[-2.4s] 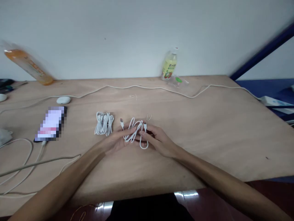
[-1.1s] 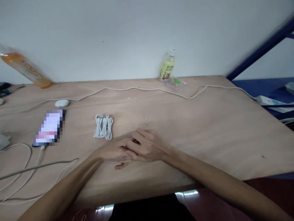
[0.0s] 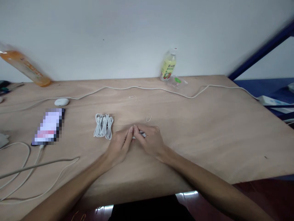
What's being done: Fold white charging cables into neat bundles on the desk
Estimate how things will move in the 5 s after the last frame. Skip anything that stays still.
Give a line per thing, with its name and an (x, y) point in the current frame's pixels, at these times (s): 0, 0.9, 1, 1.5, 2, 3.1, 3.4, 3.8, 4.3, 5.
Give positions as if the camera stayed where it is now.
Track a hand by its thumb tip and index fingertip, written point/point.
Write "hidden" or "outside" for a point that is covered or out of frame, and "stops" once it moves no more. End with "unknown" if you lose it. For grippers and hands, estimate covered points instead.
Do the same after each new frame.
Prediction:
white charging cable: (139, 134) (137, 133) (136, 135) (135, 138) (133, 136) (130, 139) (133, 139) (131, 139) (133, 139) (137, 135)
right hand: (134, 127)/(134, 137) (137, 123)/(143, 135) (135, 125)/(140, 136) (136, 128)/(137, 140) (135, 130)/(133, 135) (134, 130)/(134, 139) (132, 130)/(139, 145) (133, 132)/(132, 139) (132, 129)/(136, 144) (134, 128)/(141, 142)

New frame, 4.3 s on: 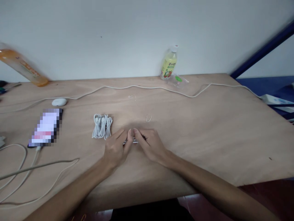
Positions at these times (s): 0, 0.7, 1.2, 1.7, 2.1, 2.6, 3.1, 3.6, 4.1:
white charging cable: (133, 141) (137, 136) (136, 139) (135, 143) (136, 143) (137, 144) (139, 139) (140, 135) (139, 135)
left hand: (129, 131)/(129, 145) (135, 133)/(134, 141) (130, 129)/(128, 146) (132, 133)/(130, 146) (131, 131)/(131, 145) (134, 134)/(131, 145) (132, 131)/(132, 143) (141, 137)/(139, 139) (140, 137)/(143, 140)
right hand: (132, 130)/(136, 145) (133, 129)/(141, 143) (134, 132)/(134, 139) (132, 131)/(139, 147) (134, 132)/(134, 140) (131, 131)/(140, 147) (134, 132)/(134, 142) (138, 125)/(146, 138) (138, 127)/(140, 132)

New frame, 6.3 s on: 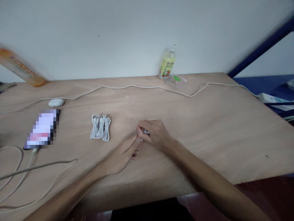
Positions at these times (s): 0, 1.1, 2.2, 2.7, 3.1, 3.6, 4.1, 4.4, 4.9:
white charging cable: (144, 133) (138, 128) (124, 121) (120, 119) stops
white twist tie: (147, 117) (146, 118) (136, 118) (133, 124) (133, 126) (131, 126) (129, 125) stops
right hand: (138, 126)/(138, 133) (145, 114)/(146, 122) (139, 120)/(139, 123) (133, 125)/(135, 130) (131, 125)/(136, 131) (131, 124)/(135, 131) (129, 131)/(133, 130) (131, 129)/(133, 132) (132, 124)/(135, 128)

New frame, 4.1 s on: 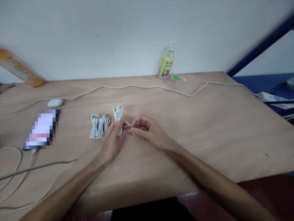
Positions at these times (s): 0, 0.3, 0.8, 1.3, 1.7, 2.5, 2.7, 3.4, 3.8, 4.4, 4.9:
white charging cable: (118, 120) (118, 120) (119, 120) (117, 119) (124, 122) (131, 126) (128, 126) (138, 129) (140, 133) (142, 138) (142, 137)
white twist tie: (128, 125) (128, 125) (129, 124) (130, 122) (129, 124) (129, 128) (127, 127) (132, 130) (136, 131) (140, 135) (141, 135)
left hand: (123, 120)/(124, 130) (123, 120)/(123, 130) (124, 119)/(124, 129) (123, 119)/(122, 130) (129, 123)/(130, 132) (134, 126)/(132, 138) (131, 123)/(128, 137) (135, 131)/(137, 142) (140, 136)/(145, 143) (143, 139)/(148, 142) (143, 138)/(143, 141)
right hand: (129, 131)/(133, 130) (130, 129)/(133, 132) (131, 124)/(135, 127) (134, 122)/(135, 125) (134, 124)/(132, 129) (132, 127)/(128, 132) (131, 128)/(128, 131) (133, 129)/(133, 129) (136, 131)/(138, 131) (138, 133)/(141, 135) (138, 133)/(140, 134)

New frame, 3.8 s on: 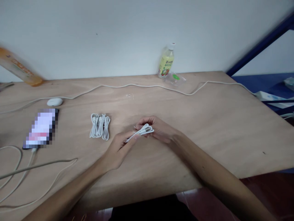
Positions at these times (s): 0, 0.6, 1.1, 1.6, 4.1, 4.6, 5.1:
white charging cable: (140, 132) (142, 136) (142, 136) (136, 131) (132, 126) (130, 129) (131, 130)
white twist tie: (136, 130) (140, 134) (141, 134) (136, 127) (132, 125) (132, 126) (133, 127)
left hand: (140, 135)/(144, 142) (143, 138)/(148, 140) (143, 137)/(143, 140) (139, 132)/(141, 134) (132, 127)/(129, 131) (134, 129)/(136, 130) (134, 130)/(138, 130)

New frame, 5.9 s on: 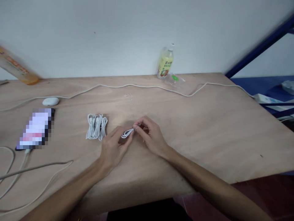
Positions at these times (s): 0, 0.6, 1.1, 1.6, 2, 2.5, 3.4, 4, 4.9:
white charging cable: (130, 131) (131, 133) (132, 137) (131, 140) (133, 136) (134, 136) (130, 129) stops
left hand: (132, 132)/(135, 129) (133, 134)/(134, 134) (136, 132)/(135, 135) (138, 135)/(133, 129) (139, 136)/(135, 130) (138, 135)/(134, 131) (133, 127)/(130, 126) (133, 129)/(132, 128) (135, 127)/(133, 128)

